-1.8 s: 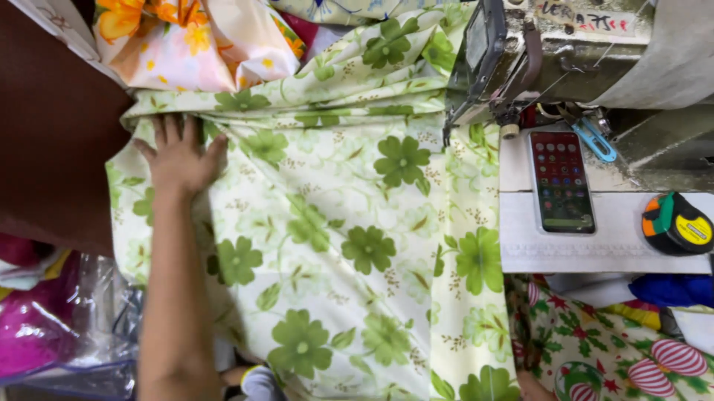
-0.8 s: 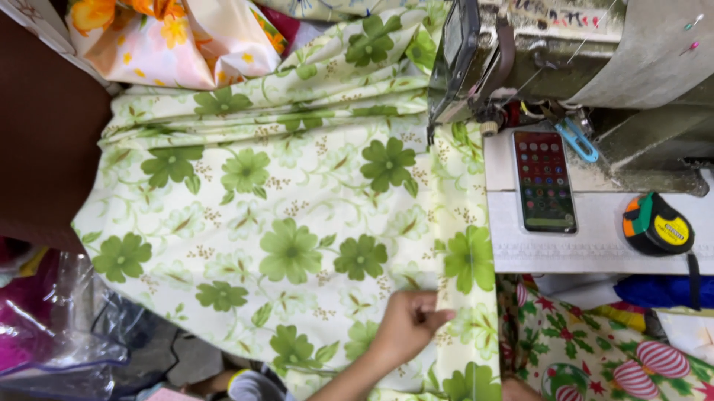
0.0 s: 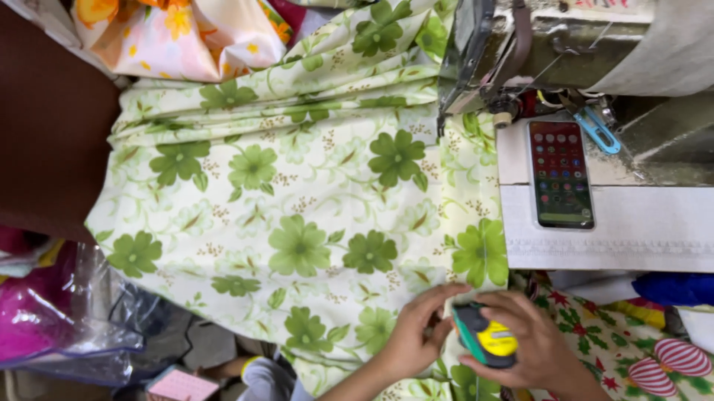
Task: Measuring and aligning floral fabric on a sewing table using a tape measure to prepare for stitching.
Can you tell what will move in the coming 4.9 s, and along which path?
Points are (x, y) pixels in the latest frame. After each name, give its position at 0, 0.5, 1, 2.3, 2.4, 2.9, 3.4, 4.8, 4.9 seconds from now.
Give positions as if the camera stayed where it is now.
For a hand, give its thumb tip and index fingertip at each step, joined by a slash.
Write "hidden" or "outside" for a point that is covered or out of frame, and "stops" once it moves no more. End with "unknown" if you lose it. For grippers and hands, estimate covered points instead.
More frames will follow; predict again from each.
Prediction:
green floral fabric: (317, 206) (314, 207) (314, 208) (312, 207) (312, 207) (312, 207) (312, 203) (303, 188) (303, 186)
black and yellow tape measure: (486, 333) (501, 325) (565, 340) (628, 288) (629, 288) (505, 322) (479, 333) (477, 270) (478, 266)
left hand: (454, 318)/(466, 290) (458, 318)/(453, 316) (443, 325)/(444, 326) (461, 331)/(457, 284) (461, 331)/(457, 284) (460, 328)/(455, 286) (402, 363)/(417, 317) (226, 160)/(221, 124) (227, 155)/(220, 122)
right hand: (468, 363)/(489, 305) (479, 342)/(507, 305) (564, 351)/(530, 310) (579, 254)/(586, 273) (578, 255)/(585, 274) (495, 292)/(492, 293) (455, 307)/(460, 310) (451, 241)/(444, 231) (449, 235)/(445, 226)

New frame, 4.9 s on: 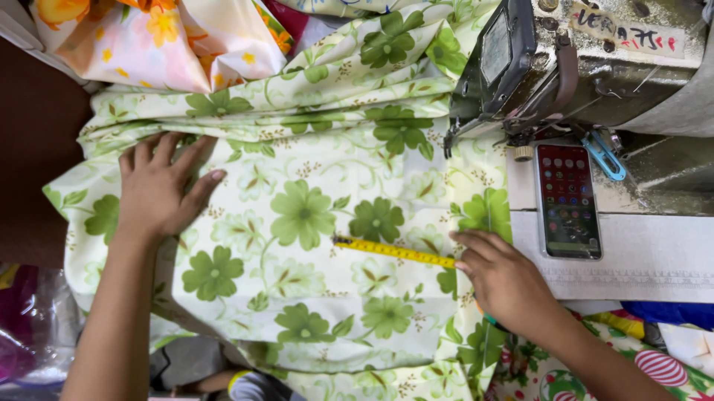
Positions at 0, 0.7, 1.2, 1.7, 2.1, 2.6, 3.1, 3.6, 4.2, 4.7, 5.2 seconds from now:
black and yellow tape measure: (498, 311) (495, 278) (495, 308) outside (560, 372) outside (639, 366) (647, 327) (650, 326) (555, 356) (507, 367)
left hand: (219, 175)/(210, 137) (220, 131)/(201, 114) (210, 157)/(179, 131) (209, 176)/(177, 143) (321, 294)/(323, 282) (482, 345)/(444, 310) (488, 343)/(486, 342) (471, 335)/(469, 352) (480, 337)/(474, 351) (476, 333)/(467, 354) (450, 367)/(455, 344)
right hand: (459, 266)/(453, 255) (455, 232)/(463, 238) (463, 262)/(466, 280) (477, 385)/(462, 384) (538, 321)/(534, 347) (514, 357)/(512, 380) (587, 311)/(589, 339) (585, 285)/(602, 307) (589, 284)/(604, 305) (549, 309)/(525, 314) (480, 343)/(481, 341)

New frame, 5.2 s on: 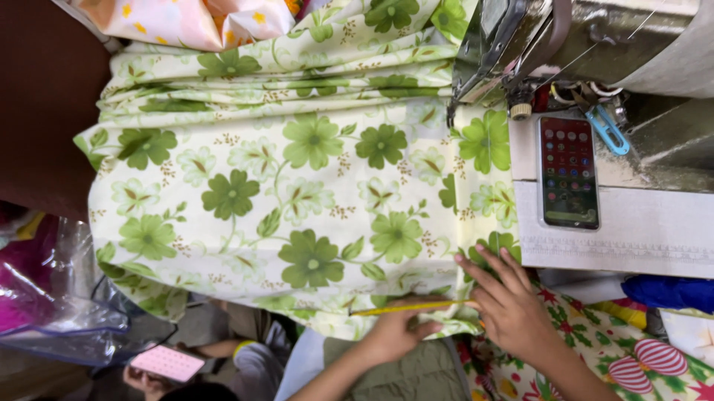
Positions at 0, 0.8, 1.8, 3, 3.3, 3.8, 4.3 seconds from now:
green floral fabric: (307, 169) (306, 153) (308, 146) (290, 154) (290, 157) (285, 154) (284, 171)
black and yellow tape measure: (493, 324) (472, 317) (490, 280) (490, 239) (489, 323) (531, 353) (507, 345)
left hand: (439, 326)/(445, 305) (205, 154)/(193, 117) (212, 111)/(187, 102) (212, 75)/(199, 84) (202, 143)/(154, 115) (212, 149)/(177, 118) (428, 303)/(433, 301)
right hand: (468, 301)/(470, 301) (454, 291)/(453, 286) (464, 233)/(448, 201) (454, 190)/(450, 191) (462, 284)/(459, 300) (517, 312)/(508, 327) (493, 301)/(481, 319)

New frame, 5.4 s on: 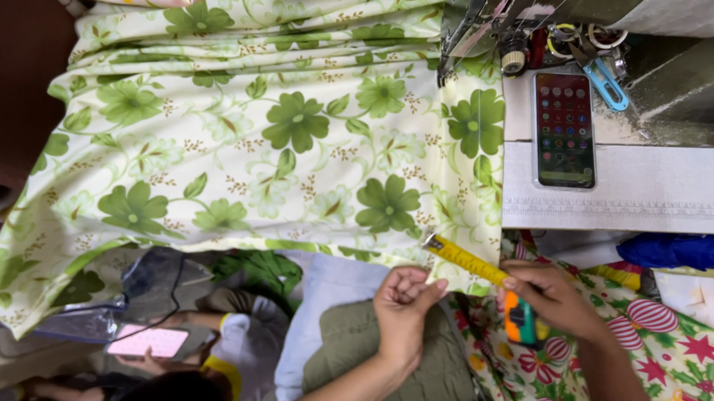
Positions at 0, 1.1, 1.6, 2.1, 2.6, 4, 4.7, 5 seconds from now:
black and yellow tape measure: (524, 319) (614, 342) (597, 320) (597, 330) (604, 331) (504, 315) stops
left hand: (443, 283)/(424, 278) (439, 287)/(423, 284) (438, 287)/(436, 278) (458, 293)/(460, 292) (446, 288)/(438, 299) (443, 314)/(444, 329) (439, 285)/(433, 281) (438, 285)/(420, 285)
right hand: (506, 283)/(499, 301) (552, 301)/(562, 328) (547, 287)/(523, 281) (549, 303)/(530, 302) (548, 301)/(544, 317) (489, 283)/(479, 280) (486, 288)/(475, 285) (486, 288)/(477, 285)

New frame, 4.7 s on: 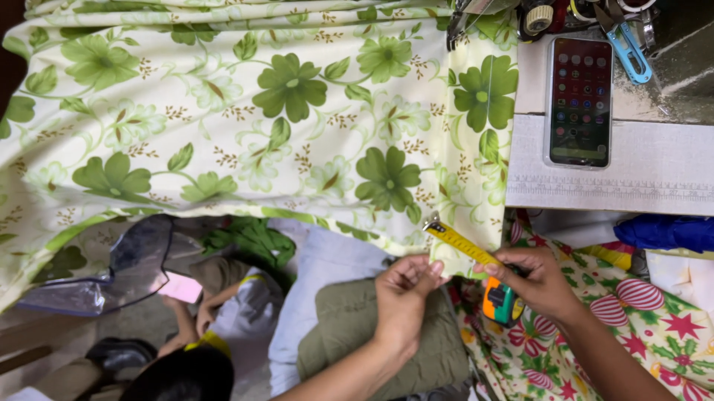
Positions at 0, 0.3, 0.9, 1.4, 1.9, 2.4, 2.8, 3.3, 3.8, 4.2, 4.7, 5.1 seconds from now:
black and yellow tape measure: (503, 300) (507, 300) (533, 309) (596, 319) (595, 318) (594, 316) (598, 312) (611, 289) (673, 162) (683, 158) stops
left hand: (440, 265)/(434, 261) (439, 265)/(419, 264) (436, 268)/(421, 284) (445, 274)/(435, 277) (445, 275)/(443, 270) (446, 276)/(438, 278) (443, 274)/(438, 274) (444, 272)/(419, 289) (448, 272)/(422, 291) (431, 271)/(428, 276) (439, 258)/(433, 265) (448, 173)/(465, 172)
right hand: (487, 268)/(476, 265) (488, 268)/(478, 265) (507, 274)/(495, 275) (533, 285)/(534, 305) (529, 286)/(540, 309) (528, 284)/(543, 310) (528, 280)/(545, 306) (601, 256)/(578, 262) (654, 137)/(658, 149) (455, 283)/(445, 260) (461, 276)/(449, 259) (458, 269)/(459, 264)

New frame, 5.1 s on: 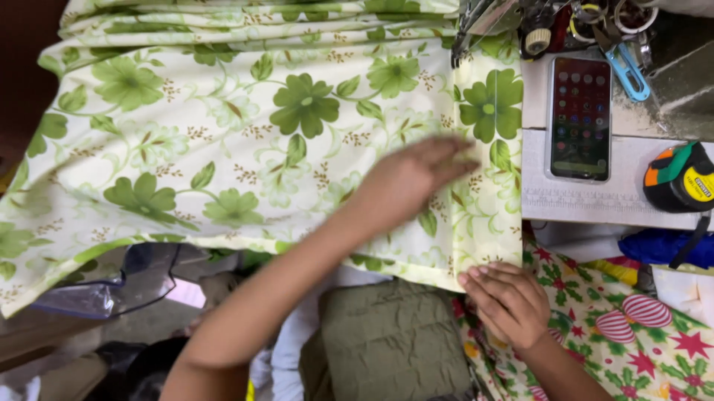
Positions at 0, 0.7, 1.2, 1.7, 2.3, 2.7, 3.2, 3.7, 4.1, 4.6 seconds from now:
green floral fabric: (282, 129) (291, 121) (287, 125) (288, 120) (283, 116) (284, 114) (286, 96) (283, 85) (281, 88) (287, 95)
left hand: (450, 188)/(466, 187) (469, 275)/(473, 263) (467, 274)/(472, 269) (449, 274)/(462, 239) (420, 220)/(457, 186) (417, 207)/(456, 166) (416, 182)/(455, 142) (414, 164)/(456, 123) (424, 28)/outside outside
right hand: (460, 281)/(461, 276) (475, 285)/(476, 276) (494, 277)/(501, 270) (468, 294)/(457, 274) (457, 288)/(443, 262) (449, 293)/(446, 261) (456, 257)/(446, 232) (465, 222)/(446, 204) (434, 217)/(446, 195) (430, 217)/(446, 188)

